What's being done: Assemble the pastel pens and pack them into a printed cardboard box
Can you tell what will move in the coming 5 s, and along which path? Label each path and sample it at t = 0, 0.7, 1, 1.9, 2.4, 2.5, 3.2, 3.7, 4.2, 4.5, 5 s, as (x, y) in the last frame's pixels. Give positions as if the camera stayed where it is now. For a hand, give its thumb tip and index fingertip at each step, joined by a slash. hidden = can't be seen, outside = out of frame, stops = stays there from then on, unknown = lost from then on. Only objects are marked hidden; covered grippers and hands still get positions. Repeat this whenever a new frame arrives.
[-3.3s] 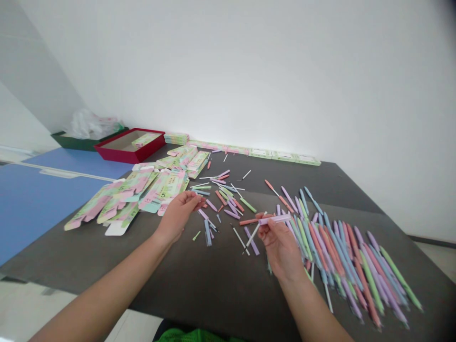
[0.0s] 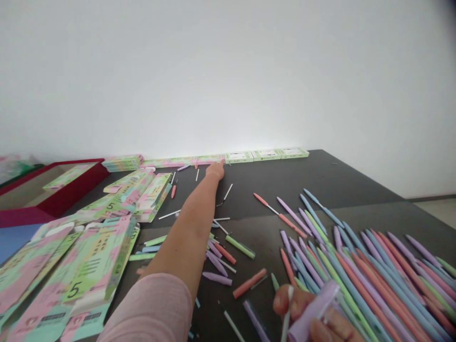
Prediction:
purple pen barrel: hidden (332, 303) (321, 303) (201, 316) (192, 314) stops
pile of loose pastel pen parts: (217, 252) (217, 252) (217, 252) (217, 252) (217, 252) (217, 252) (196, 254) (201, 259) (200, 263) (205, 256) (201, 266)

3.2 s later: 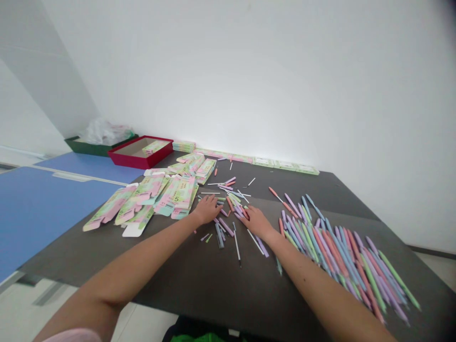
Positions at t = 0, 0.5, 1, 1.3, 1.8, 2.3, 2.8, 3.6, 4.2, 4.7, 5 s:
blue pen barrel: (219, 236) (219, 236) (219, 236) (219, 236) (219, 236) (219, 236) (219, 236) (219, 236) (219, 233) (237, 228) (240, 237)
small purple pen plunger: hidden hidden hidden hidden hidden hidden hidden hidden (204, 238) (217, 240) (216, 237)
pile of loose pastel pen parts: (229, 205) (231, 210) (231, 211) (232, 212) (232, 213) (234, 219) (234, 220) (226, 217) stops
left hand: (219, 210)/(222, 207) (217, 199)/(217, 192) (222, 205)/(224, 199) (232, 189)/(233, 184) (234, 197)/(237, 196) (227, 207)/(231, 206) (225, 216)/(231, 210) (210, 226)/(213, 226) (205, 239)/(203, 241) (216, 242)/(216, 250) (214, 239)/(214, 243)
right hand: (242, 218)/(244, 212) (249, 199)/(250, 194) (242, 203)/(240, 196) (252, 184)/(252, 180) (238, 200)/(233, 197) (248, 212)/(242, 208) (246, 222)/(243, 215) (244, 226)/(243, 229) (222, 243)/(225, 249) (241, 233)/(238, 243) (241, 252)/(240, 258)

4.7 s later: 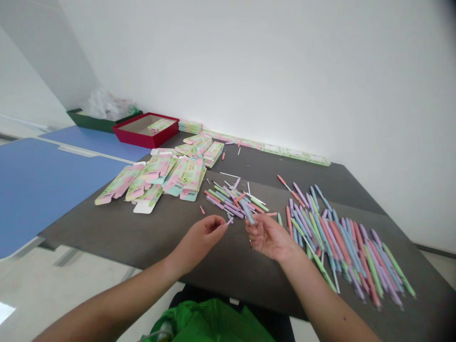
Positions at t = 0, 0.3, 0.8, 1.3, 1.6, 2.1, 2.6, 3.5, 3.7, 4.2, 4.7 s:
blue pen barrel: (247, 212) (252, 220) (267, 212) (268, 215) (278, 217) (266, 239) (320, 218) stops
small purple pen plunger: (229, 221) (229, 218) (211, 218) (213, 218) (214, 218) (216, 218) hidden hidden hidden hidden hidden
small blue pen cap: hidden hidden hidden hidden hidden (255, 243) (302, 217) (299, 219) stops
left hand: (227, 224)/(226, 231) (226, 221)/(224, 224) (209, 220)/(208, 223) (228, 215)/(227, 217) (226, 212)/(224, 213) (255, 248)/(252, 245) (245, 212)/(248, 198) (252, 225)/(250, 207) (254, 230)/(251, 210) (237, 227)/(238, 210) (243, 241)/(245, 219)
right hand: (252, 217)/(248, 226) (252, 235)/(250, 241) (265, 227)/(260, 224) (266, 228)/(261, 227) (275, 230)/(271, 233) (259, 247)/(254, 244) (304, 219)/(300, 224) stops

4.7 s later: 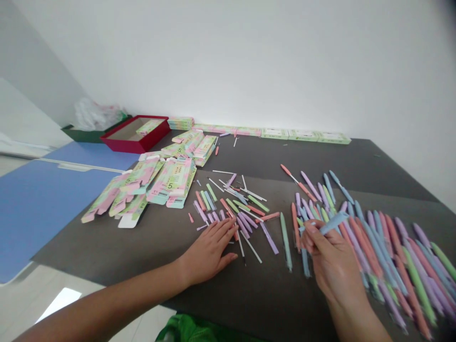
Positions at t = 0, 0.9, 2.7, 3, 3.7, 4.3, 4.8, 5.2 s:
blue pen barrel: (333, 223) (339, 223) hidden hidden (320, 227) (261, 241) (273, 235) (263, 241)
small blue pen cap: (302, 229) (305, 228) hidden hidden (295, 233) (276, 243) (263, 250) (263, 250)
left hand: (236, 253)/(239, 226) (241, 223)/(245, 207) (219, 143)/(217, 140) (214, 151)/(212, 148) (223, 160)/(223, 165) (201, 234)/(201, 235) (189, 231)/(195, 223) (199, 257)/(202, 253)

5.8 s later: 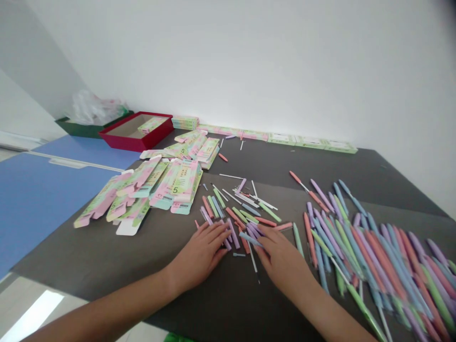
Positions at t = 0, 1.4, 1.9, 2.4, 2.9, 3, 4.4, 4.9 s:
blue pen barrel: (250, 238) (252, 231) (297, 220) (289, 244) (285, 249) (285, 249) hidden hidden
left hand: (224, 250)/(233, 232) (235, 242)/(242, 224) (227, 239)/(233, 218) (226, 249)/(231, 226) (236, 227)/(242, 207) (232, 218)/(237, 199) (221, 217)/(225, 199) (222, 217)/(226, 200)
right hand: (260, 247)/(253, 241) (259, 234)/(254, 235) (302, 227)/(297, 226) (299, 257)/(299, 251) (306, 227)/(302, 219) (304, 210)/(302, 199) (260, 147)/(262, 143) (254, 144)/(257, 142)

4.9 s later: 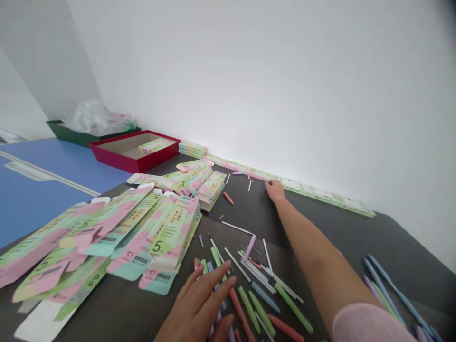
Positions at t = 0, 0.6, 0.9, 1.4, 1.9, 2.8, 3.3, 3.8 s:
white pen refill: (249, 185) (249, 185) (250, 187) (232, 212) stops
purple pen grip section: (237, 173) (237, 173) (237, 173) (237, 173) (237, 173) (240, 183) (242, 193) hidden
left hand: (223, 316)/(236, 283) (225, 313)/(235, 280) (221, 313)/(234, 281) (229, 318)/(240, 288) (230, 324)/(244, 293) (235, 326)/(246, 295) (233, 325)/(245, 292) (229, 320)/(241, 287)
right hand: (265, 186)/(267, 183) (268, 184)/(271, 181) (248, 182)/(250, 179) (243, 177)/(245, 175) (248, 179)/(249, 176) (243, 178)/(245, 175) (245, 181)/(245, 179) (235, 197)/(233, 198)

